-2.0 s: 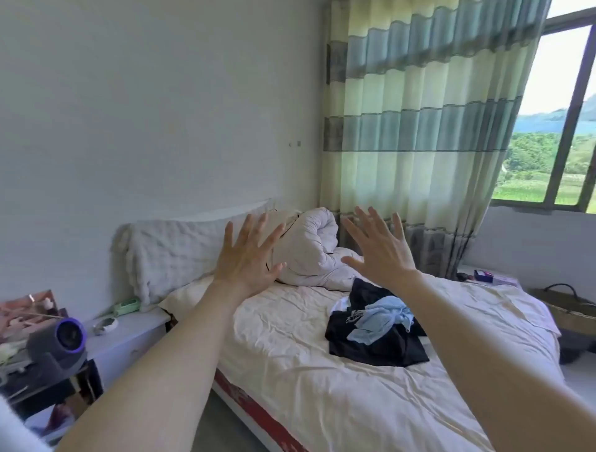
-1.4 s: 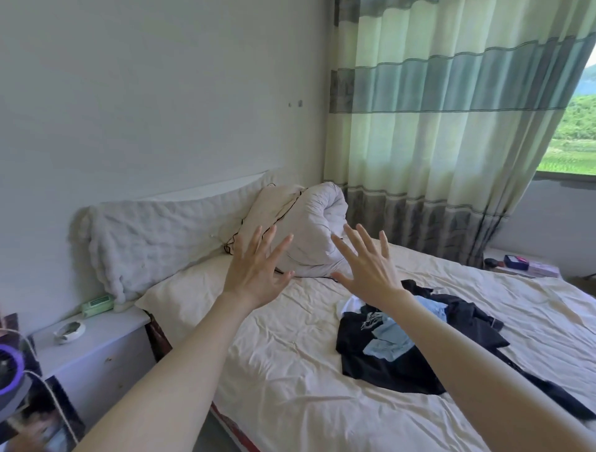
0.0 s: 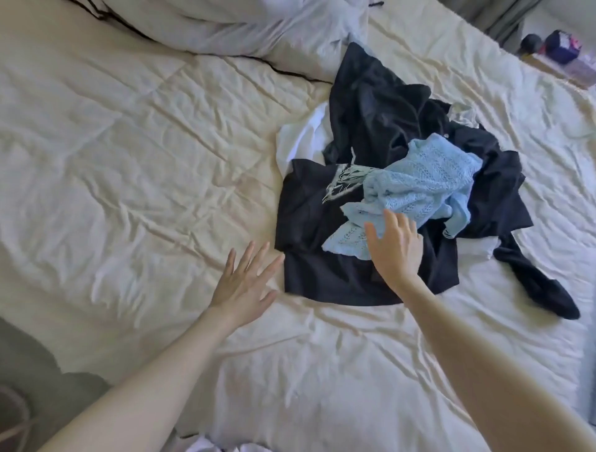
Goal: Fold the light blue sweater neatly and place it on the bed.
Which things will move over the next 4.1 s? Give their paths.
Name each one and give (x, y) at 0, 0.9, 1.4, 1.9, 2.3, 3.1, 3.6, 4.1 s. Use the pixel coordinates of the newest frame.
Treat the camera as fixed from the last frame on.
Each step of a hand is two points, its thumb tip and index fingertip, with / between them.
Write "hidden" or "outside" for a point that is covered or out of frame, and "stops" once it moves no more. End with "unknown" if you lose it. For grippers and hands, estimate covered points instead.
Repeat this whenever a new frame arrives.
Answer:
light blue knit sweater: (412, 191) (400, 221) (336, 287) (328, 277) (293, 314) outside hidden hidden
left hand: (276, 285)/(280, 249) (354, 293)/(353, 280) (281, 382)/(278, 368) (289, 289)/(293, 274) (204, 301)/(225, 296) unknown
right hand: (370, 222)/(388, 209) (339, 322)/(350, 346) (345, 347)/(343, 341) (361, 263)/(362, 253) (348, 314)/(346, 312) unknown

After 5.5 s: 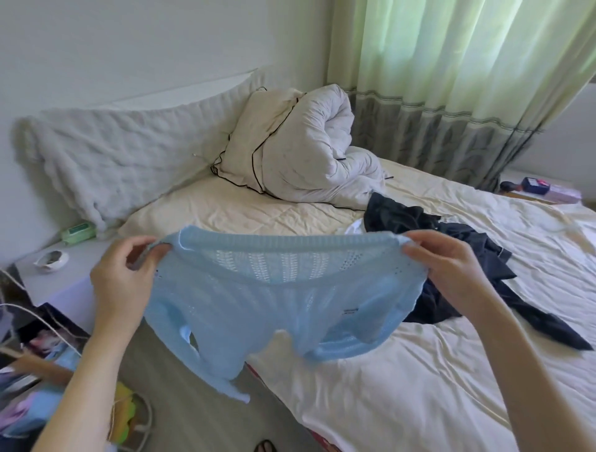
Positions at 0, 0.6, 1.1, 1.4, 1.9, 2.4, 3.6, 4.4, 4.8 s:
light blue knit sweater: (284, 303) (304, 335) (274, 249) (274, 251) (276, 264) (274, 256) (280, 276) (278, 279) (282, 270)
left hand: (162, 246)/(155, 239) (176, 192)/(168, 186) (222, 189)/(218, 188) (237, 200)/(233, 202) (249, 220)/(246, 221) (251, 227)/(250, 222) (259, 311)/(259, 301) (303, 321)/(304, 310) (327, 282)/(326, 286)
right hand: (404, 247)/(394, 238) (419, 180)/(423, 179) (325, 186)/(329, 187) (311, 201)/(315, 203) (311, 218)/(314, 221) (298, 229)/(302, 226) (322, 318)/(333, 312) (357, 289)/(360, 294) (355, 274)/(353, 276)

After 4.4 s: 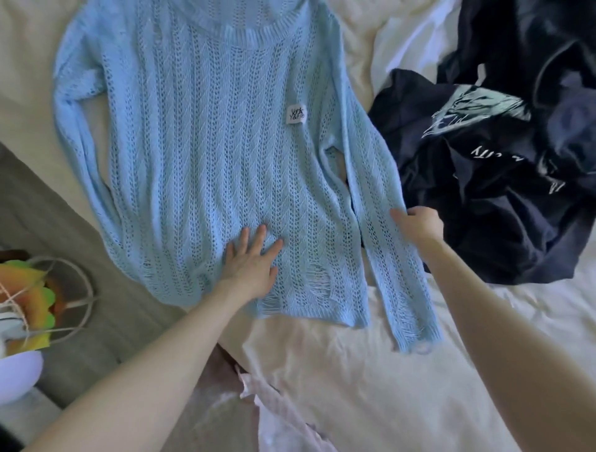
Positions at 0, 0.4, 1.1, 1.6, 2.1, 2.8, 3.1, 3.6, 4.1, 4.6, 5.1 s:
light blue knit sweater: (228, 163) (231, 157) (221, 157) (224, 163) (243, 162) (227, 138) (232, 135) (237, 146) (237, 148) (240, 151) (242, 159)
left hand: (275, 263)/(279, 234) (337, 204)/(331, 202) (213, 173)/(216, 176) (290, 66)/(280, 57) outside (268, 176)/(261, 178) (248, 192)/(252, 194) (205, 204)/(195, 212) (158, 187)/(159, 186) (143, 200)/(140, 197) (136, 227)/(137, 219)
right hand: (394, 210)/(399, 224) (408, 197)/(404, 205) (325, 177)/(319, 183) (327, 122)/(318, 126) (386, 106)/(376, 101) (297, 204)/(296, 211) (281, 226)/(285, 233) (280, 195)/(270, 201) (256, 188)/(256, 194) (222, 226)/(221, 226) (220, 231)/(232, 219)

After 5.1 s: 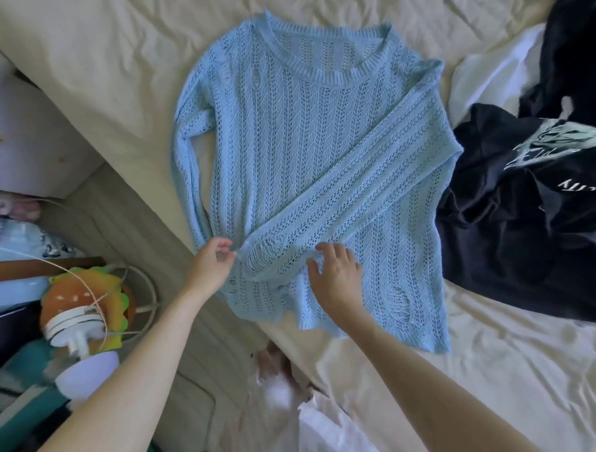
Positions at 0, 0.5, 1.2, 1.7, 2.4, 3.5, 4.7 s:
light blue knit sweater: (321, 186) (320, 178) (285, 151) (333, 175) (333, 166) (339, 175) (327, 179)
left hand: (234, 248)/(232, 240) (178, 173)/(175, 166) (133, 92)/(138, 99) (249, 174)/(258, 138) (299, 199)/(296, 198) (356, 269)/(356, 271) (222, 170)/(222, 160)
right hand: (311, 256)/(318, 244) (236, 205)/(244, 176) (241, 196)/(251, 173) (331, 231)/(344, 205) (348, 221)/(337, 224) (380, 289)/(367, 295) (337, 138)/(344, 133)

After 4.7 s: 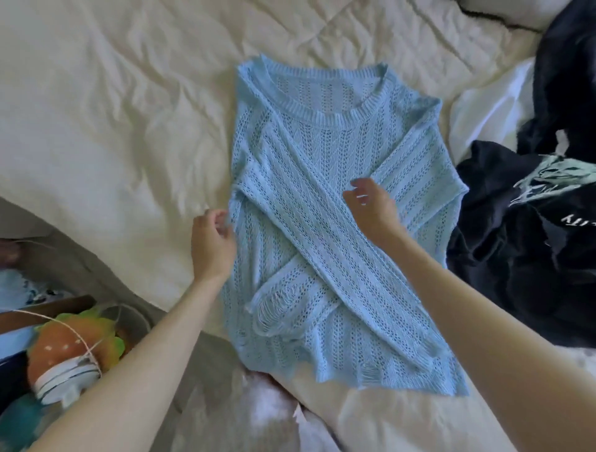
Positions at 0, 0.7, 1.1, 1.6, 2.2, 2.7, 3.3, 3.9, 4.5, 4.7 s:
light blue knit sweater: (335, 228) (292, 199) (292, 201) (312, 205) (322, 227) (329, 250) (343, 291) (368, 303) (342, 194) (338, 170)
left hand: (225, 224)/(224, 213) (204, 199)/(203, 193) (206, 199)/(203, 200) (214, 237)/(210, 238) (231, 349)/(231, 353) (222, 399)/(221, 390) outside/(189, 440) (152, 377)/(149, 386) (140, 132)/(143, 130) (158, 86)/(159, 85)
right hand: (344, 189)/(349, 180) (226, 99)/(237, 101) (211, 95)/(219, 97) (268, 241)/(267, 216) (374, 357)/(376, 331) (442, 359)/(444, 368) (506, 437)/(500, 437) (574, 370)/(566, 364) (551, 140)/(549, 144) (527, 97)/(526, 98)

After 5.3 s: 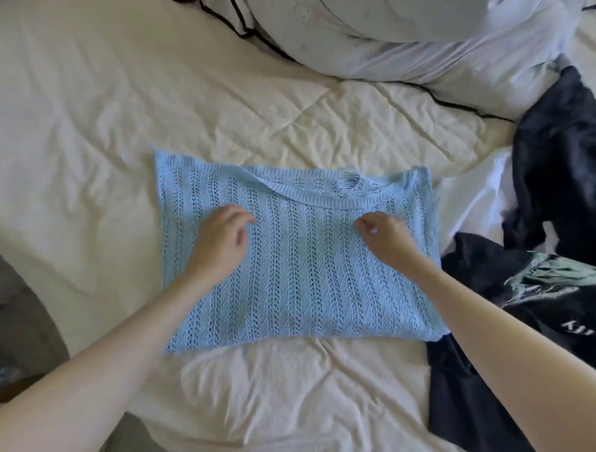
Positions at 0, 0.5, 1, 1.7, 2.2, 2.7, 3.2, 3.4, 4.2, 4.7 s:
light blue knit sweater: (300, 256) (296, 249) (296, 249) (296, 250) (299, 247) (302, 247) (295, 256) (307, 266) (384, 265) (373, 254)
left hand: (241, 226)/(253, 217) (293, 231)/(294, 200) (239, 313)/(231, 284) (180, 331)/(162, 326) (177, 330)/(165, 325) (173, 332)/(171, 343) (108, 301)/(106, 296) (177, 285)/(161, 281) (315, 337)/(331, 308) (293, 323)/(332, 294)
right hand: (360, 220)/(359, 227) (336, 249)/(339, 223) (390, 308)/(394, 282) (440, 328)/(447, 319) (487, 321)/(480, 308) (306, 349)/(305, 313) (270, 345)/(271, 307) (296, 326)/(288, 313) (453, 310)/(457, 299) (424, 326)/(425, 320)

